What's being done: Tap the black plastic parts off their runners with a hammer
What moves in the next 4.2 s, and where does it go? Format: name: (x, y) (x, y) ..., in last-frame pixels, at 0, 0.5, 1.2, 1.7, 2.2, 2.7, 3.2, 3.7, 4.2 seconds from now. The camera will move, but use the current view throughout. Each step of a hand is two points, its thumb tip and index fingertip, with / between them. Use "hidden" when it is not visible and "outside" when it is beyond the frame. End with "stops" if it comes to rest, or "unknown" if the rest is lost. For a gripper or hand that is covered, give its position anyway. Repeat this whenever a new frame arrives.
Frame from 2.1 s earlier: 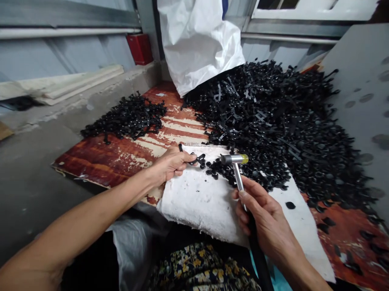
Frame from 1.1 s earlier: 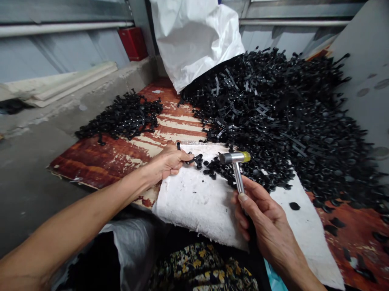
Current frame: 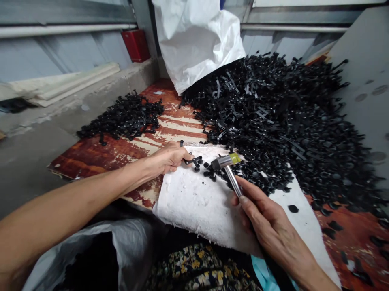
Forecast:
small hammer with yellow and black tips: (238, 192) (227, 162) (224, 164) (249, 193) (251, 198) (252, 198) (252, 199) (248, 198) (225, 170)
black plastic scissor-link piece: (186, 157) (187, 156) (186, 159) (193, 174) (196, 177) stops
right hand: (239, 193)/(231, 175) (237, 180)/(221, 154) (236, 183)/(217, 155) (253, 198)/(243, 176) (251, 200)/(243, 180) (253, 201)/(245, 182) (253, 201)/(245, 181) (249, 201)/(238, 179) (245, 191)/(224, 164)

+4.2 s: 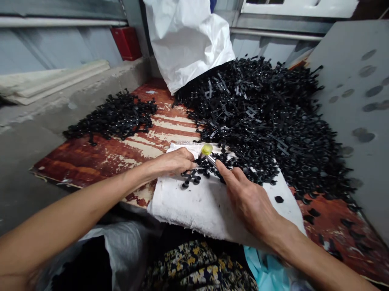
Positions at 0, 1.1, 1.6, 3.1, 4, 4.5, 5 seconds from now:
small hammer with yellow and black tips: (218, 167) (230, 204) (228, 218) (249, 208) (256, 209) (237, 200) (256, 210)
black plastic scissor-link piece: (191, 175) (189, 200) (186, 194) (177, 177) (199, 196) (218, 218) (203, 192)
left hand: (195, 169)/(188, 171) (206, 191)/(187, 194) (191, 171)/(185, 172) (185, 165)/(188, 173) (215, 194)/(203, 196) (223, 211)/(214, 221) (217, 189)/(207, 192)
right hand: (237, 186)/(217, 162) (211, 173)/(208, 163) (207, 184)/(209, 177) (245, 203)/(232, 184) (247, 199)/(237, 183) (226, 190)/(219, 174) (246, 192)/(237, 179)

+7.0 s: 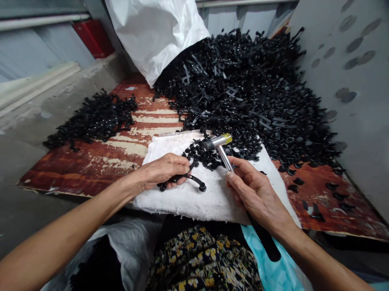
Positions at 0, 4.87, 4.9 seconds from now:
small hammer with yellow and black tips: (239, 187) (224, 205) (224, 204)
left hand: (195, 173)/(189, 176) (97, 177)/(100, 167) (100, 176)/(101, 166)
right hand: (226, 172)/(220, 161) (211, 193)/(220, 179) (210, 194)/(221, 178)

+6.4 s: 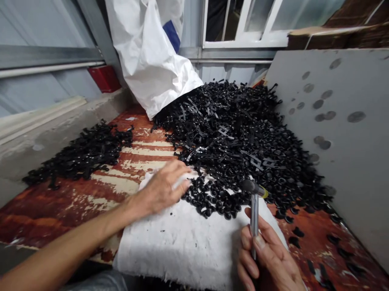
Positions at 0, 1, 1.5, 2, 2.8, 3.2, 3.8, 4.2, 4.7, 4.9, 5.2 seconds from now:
small hammer with yellow and black tips: hidden (253, 258) (252, 254) (254, 245) (256, 250) (256, 250) (256, 254) (253, 260) (253, 264) (255, 249) (255, 229)
left hand: (184, 177)/(189, 172) (197, 239)/(208, 213) (169, 248)/(183, 225) outside unknown

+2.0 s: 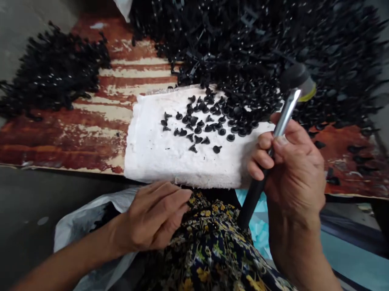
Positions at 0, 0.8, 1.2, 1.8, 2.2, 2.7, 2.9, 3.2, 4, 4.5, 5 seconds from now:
small hammer with yellow and black tips: (272, 147) (272, 151) (273, 150) (273, 154) (268, 159) (266, 163) (272, 150) (274, 134) (271, 154) stops
right hand: (270, 137)/(279, 120) (272, 139)/(279, 119) (272, 140)/(280, 121) (274, 141)/(279, 121) (271, 138)/(275, 120) (276, 135)/(272, 122) (279, 136)/(269, 123) (282, 133)/(264, 124) (277, 136)/(272, 121) stops

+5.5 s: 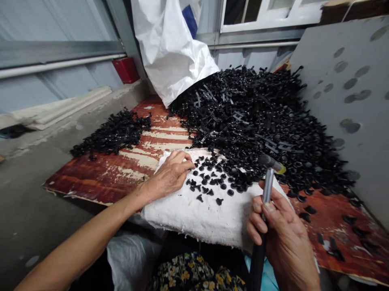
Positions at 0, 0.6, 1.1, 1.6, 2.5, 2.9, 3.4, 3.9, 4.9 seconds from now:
small hammer with yellow and black tips: (264, 214) (264, 216) (263, 215) (265, 210) (266, 207) (267, 211) (270, 218) (230, 232) (203, 212)
black plastic scissor-link piece: hidden hidden hidden hidden hidden (228, 113) (216, 125) (190, 236) (169, 221)
left hand: (183, 169)/(194, 172) (170, 184)/(182, 186) (184, 179)/(192, 184) (216, 148)/(221, 143) (219, 106)/(214, 107) (231, 108)/(227, 115) (231, 103)/(220, 116) (206, 203)/(198, 213) (186, 213)/(180, 213)
right hand: (261, 200)/(261, 187) (261, 200)/(262, 187) (263, 199)/(262, 185) (265, 200)/(260, 186) (266, 199)/(260, 186) (269, 202)/(263, 186) (273, 203)/(265, 189) (216, 219)/(222, 218) (192, 206)/(195, 205)

